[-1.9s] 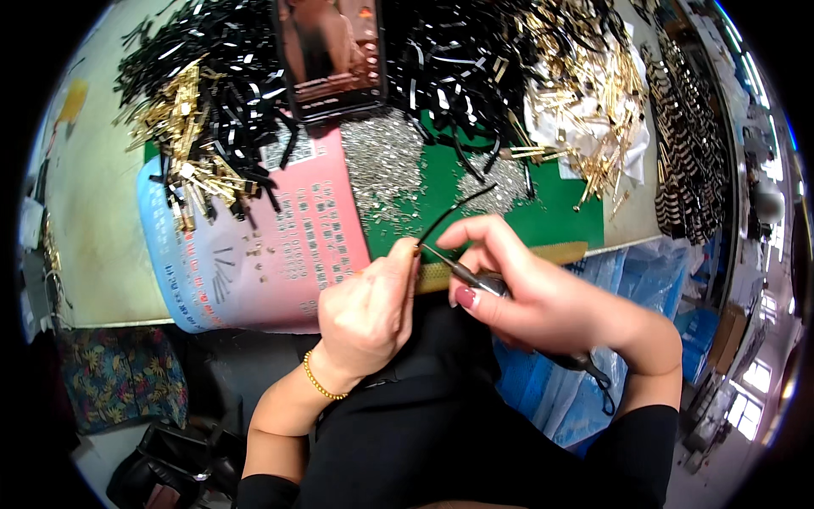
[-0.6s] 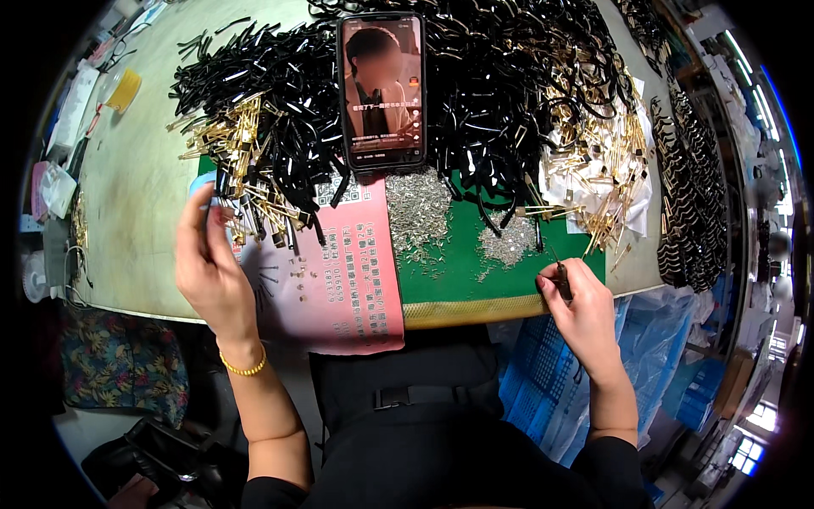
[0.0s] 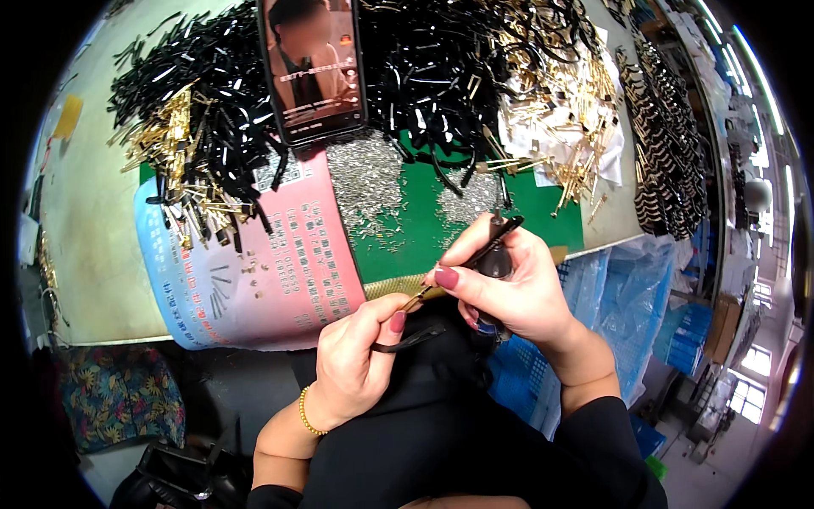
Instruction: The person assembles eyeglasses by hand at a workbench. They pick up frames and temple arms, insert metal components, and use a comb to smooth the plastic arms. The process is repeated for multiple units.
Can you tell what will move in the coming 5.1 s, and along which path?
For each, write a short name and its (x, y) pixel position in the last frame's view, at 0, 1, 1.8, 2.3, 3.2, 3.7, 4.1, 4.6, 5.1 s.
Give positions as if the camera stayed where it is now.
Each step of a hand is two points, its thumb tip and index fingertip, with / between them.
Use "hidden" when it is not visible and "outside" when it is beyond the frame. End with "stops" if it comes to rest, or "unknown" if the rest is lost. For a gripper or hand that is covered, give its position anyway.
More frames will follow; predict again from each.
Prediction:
black electric screwdriver: (492, 265) (504, 260) (499, 296) (495, 324) hidden hidden hidden (478, 259) (459, 251)
black and gold temple arm: (407, 342) (354, 273) (409, 297) (417, 305) hidden hidden (181, 294) (205, 261) (231, 230)
black temple arm with gold insert: (483, 251) (347, 226) (407, 227) (416, 224) (244, 202) (251, 204) (151, 257) (203, 200) (182, 215)
black eyeglass front frame: hidden hidden hidden hidden hidden hidden (403, 276) (340, 288) (332, 286)
left hand: (404, 317)/(408, 298) (358, 284)/(368, 263) (382, 289)/(385, 262) (386, 281)/(388, 258) (240, 226)/(251, 203) (250, 232)/(259, 202) (217, 262)/(215, 229) (287, 239)/(294, 211) (260, 224)/(258, 197)
right hand: (438, 273)/(444, 263) (491, 281)/(452, 251) (479, 282)/(440, 250) (447, 299)/(418, 259) (528, 60)/(531, 49) (580, 37)/(583, 30) (456, 242)/(444, 227) (457, 278)/(422, 248) (455, 270)/(406, 239)

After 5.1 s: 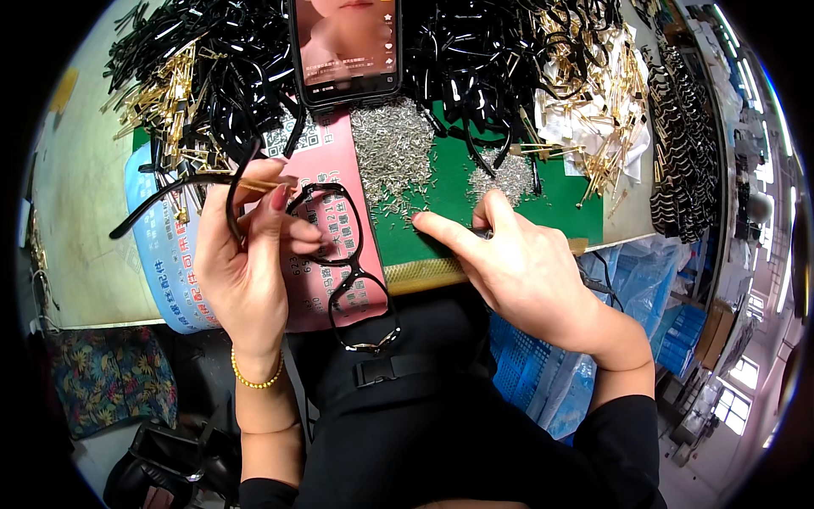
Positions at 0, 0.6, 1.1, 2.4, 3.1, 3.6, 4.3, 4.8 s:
black electric screwdriver: (486, 235) (483, 233) (444, 249) (492, 230) (473, 242) (485, 238) (563, 278) (544, 264)
black and gold temple arm: (234, 201) (315, 193) (338, 209) (344, 205) (172, 172) (217, 272) (288, 370) (304, 367)
black temple arm with gold insert: (178, 185) (284, 161) (301, 189) (309, 179) (233, 78) (228, 77) (210, 78) (183, 104)
black eyeglass front frame: (347, 267) (358, 310) (361, 323) (361, 327) (320, 230) (319, 230) (320, 186) (319, 193)
left hand: (268, 195)/(267, 164) (317, 217)/(327, 187) (335, 233)/(340, 216) (343, 230)/(342, 218) (171, 207)/(201, 146) (246, 293)/(243, 286) (343, 302)/(327, 303) (345, 300)/(334, 297)
right hand: (479, 255)/(431, 219) (477, 252)/(412, 213) (445, 270)/(376, 247) (414, 248)/(382, 210) (487, 262)/(457, 227) (486, 257)/(429, 223) (448, 298)/(379, 269) (432, 295)/(364, 271)

